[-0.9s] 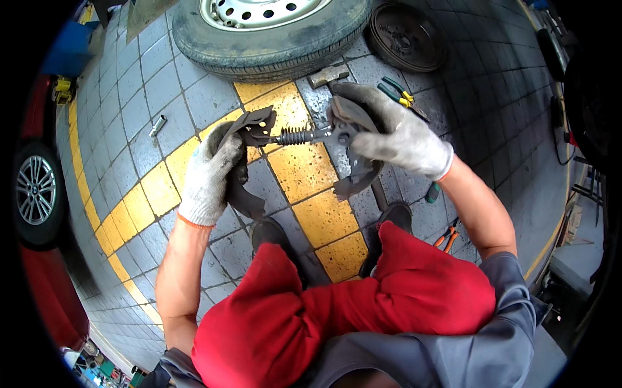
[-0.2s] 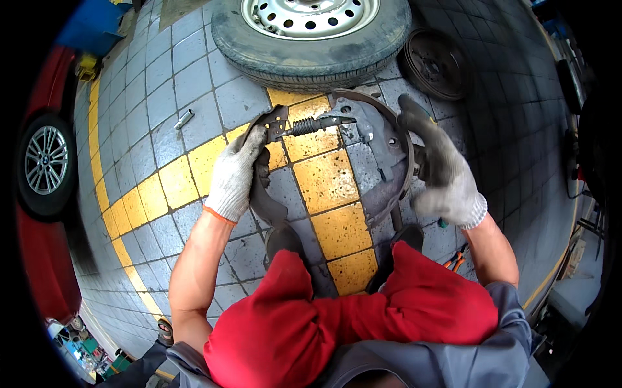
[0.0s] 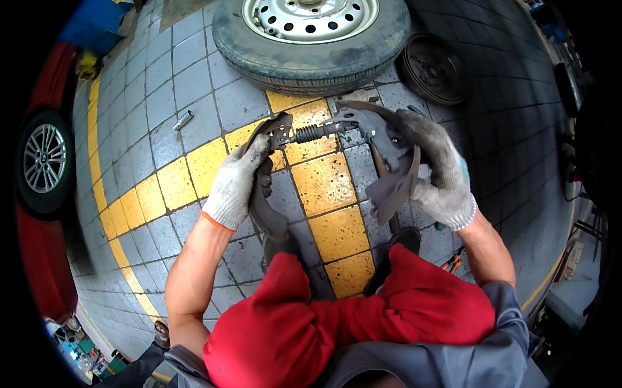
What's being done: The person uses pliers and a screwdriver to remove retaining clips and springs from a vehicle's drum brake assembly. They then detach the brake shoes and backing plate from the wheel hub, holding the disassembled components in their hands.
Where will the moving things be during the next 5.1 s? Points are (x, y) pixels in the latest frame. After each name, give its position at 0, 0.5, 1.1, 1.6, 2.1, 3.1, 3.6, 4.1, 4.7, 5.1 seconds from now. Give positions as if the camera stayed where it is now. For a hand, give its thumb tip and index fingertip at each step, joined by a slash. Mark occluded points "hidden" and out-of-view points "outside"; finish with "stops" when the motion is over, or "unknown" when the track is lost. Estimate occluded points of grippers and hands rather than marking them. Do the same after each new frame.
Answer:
brake shoe assembly with spring and adjuster: (321, 131) (332, 153) (319, 156) (341, 197) (351, 203) (330, 197) (315, 197) (320, 189) (332, 190) (330, 190)
left hand: (262, 136)/(269, 149) (270, 149)/(268, 144) (254, 158)/(253, 140) (305, 171)/(316, 141) (336, 217)/(328, 204) (331, 247)/(317, 208) (310, 241)/(298, 209) (307, 239)/(297, 208) (308, 208)/(313, 200) (313, 208)/(319, 201)
right hand: (389, 203)/(406, 122) (409, 150)/(413, 117) (400, 161)/(390, 114) (355, 200)/(345, 192) (343, 211)/(337, 202) (316, 222)/(341, 217) (305, 209)/(331, 216) (305, 207)/(317, 214) (321, 206)/(310, 200) (323, 209)/(308, 201)

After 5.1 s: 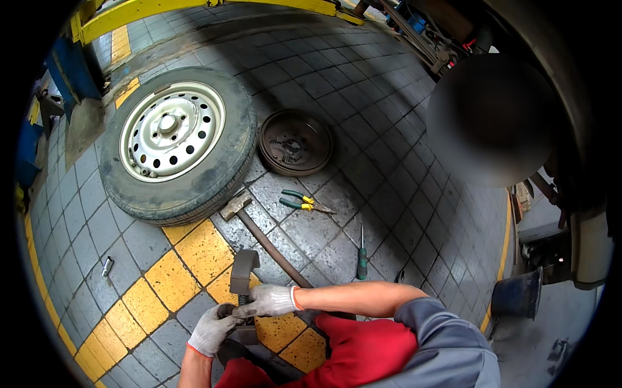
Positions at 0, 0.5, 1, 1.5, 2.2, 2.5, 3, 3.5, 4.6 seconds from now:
brake shoe assembly with spring and adjuster: (243, 299) (244, 304) (244, 304) (252, 303) (258, 299) (259, 295) (257, 306) (233, 290) (262, 348)
left hand: (235, 320)/(239, 312) (238, 323)/(238, 320) (239, 323)/(239, 318) (246, 325)/(245, 318) (256, 319)/(253, 315) (265, 323)/(260, 315) (233, 311)/(214, 277) (204, 300)/(200, 298) (240, 386)/(239, 352)
right hand: (245, 316)/(231, 314) (238, 318)/(244, 318) (241, 320)/(249, 315) (251, 318)/(256, 312) (257, 317)/(265, 313) (260, 303)/(261, 296) (276, 312)/(263, 307) (250, 242)/(255, 222) (300, 340)/(265, 321)

